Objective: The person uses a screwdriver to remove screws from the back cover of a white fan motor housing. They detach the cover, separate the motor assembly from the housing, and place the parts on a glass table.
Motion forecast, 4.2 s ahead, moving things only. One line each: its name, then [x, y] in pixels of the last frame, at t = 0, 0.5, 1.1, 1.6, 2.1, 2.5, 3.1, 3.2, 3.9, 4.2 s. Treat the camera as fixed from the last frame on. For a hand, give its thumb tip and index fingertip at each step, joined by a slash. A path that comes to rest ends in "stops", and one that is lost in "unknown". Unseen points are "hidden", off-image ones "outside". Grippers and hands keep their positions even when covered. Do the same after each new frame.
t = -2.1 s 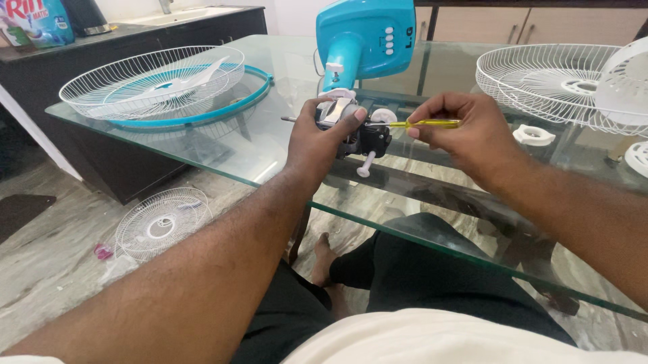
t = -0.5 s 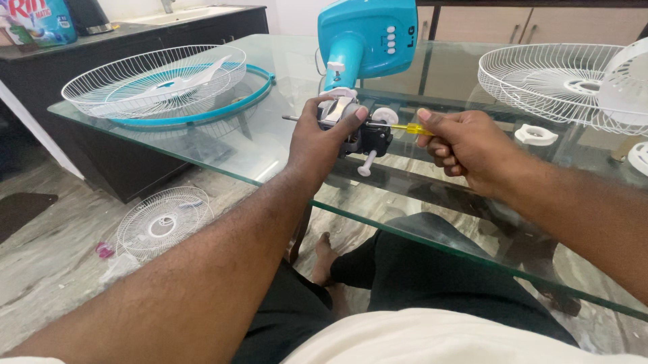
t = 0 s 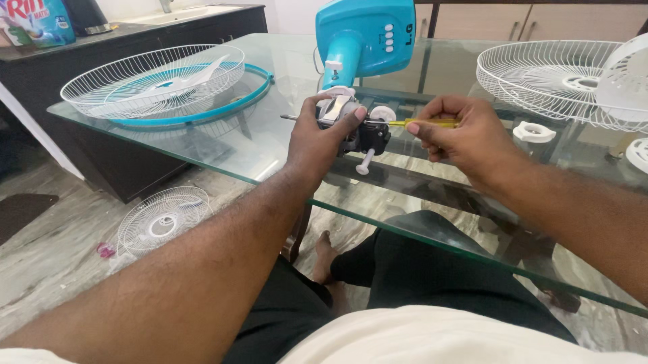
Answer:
right hand: [411, 126]/[417, 131] [411, 121]/[423, 140] [414, 120]/[422, 139] [417, 113]/[423, 130] [424, 106]/[426, 133] [413, 127]/[423, 132] [419, 113]/[422, 143] [414, 120]/[422, 139] [421, 117]/[416, 144] [410, 126]/[414, 142]

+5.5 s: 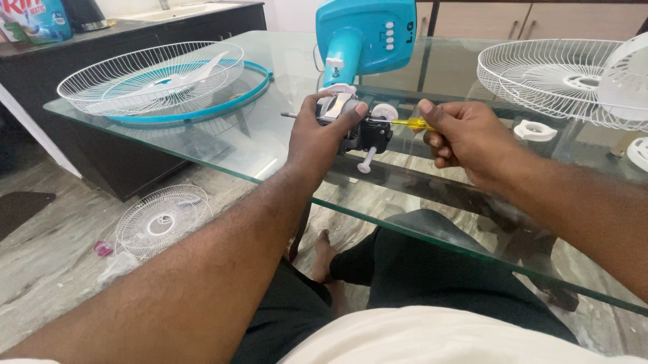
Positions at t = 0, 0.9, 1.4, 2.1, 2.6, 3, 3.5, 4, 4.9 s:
right hand: [423, 108]/[419, 134] [416, 123]/[422, 127] [422, 110]/[426, 135] [419, 115]/[425, 135] [429, 104]/[424, 137] [421, 121]/[426, 123] [417, 124]/[423, 120] [412, 128]/[420, 119] [407, 134]/[416, 131]

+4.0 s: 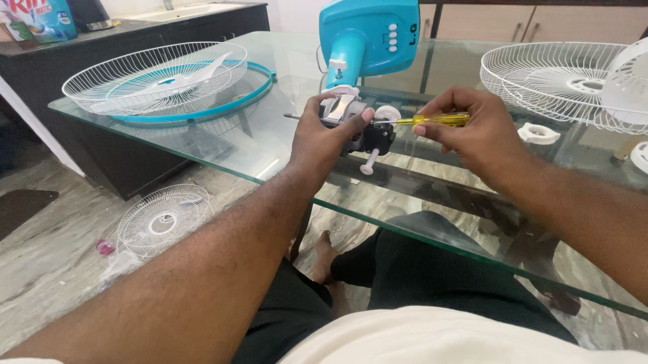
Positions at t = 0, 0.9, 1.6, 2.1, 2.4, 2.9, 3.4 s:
right hand: [416, 132]/[424, 123] [411, 138]/[420, 135] [414, 144]/[420, 132] [416, 137]/[419, 133] [421, 125]/[421, 126] [424, 117]/[430, 140] [427, 111]/[432, 133]

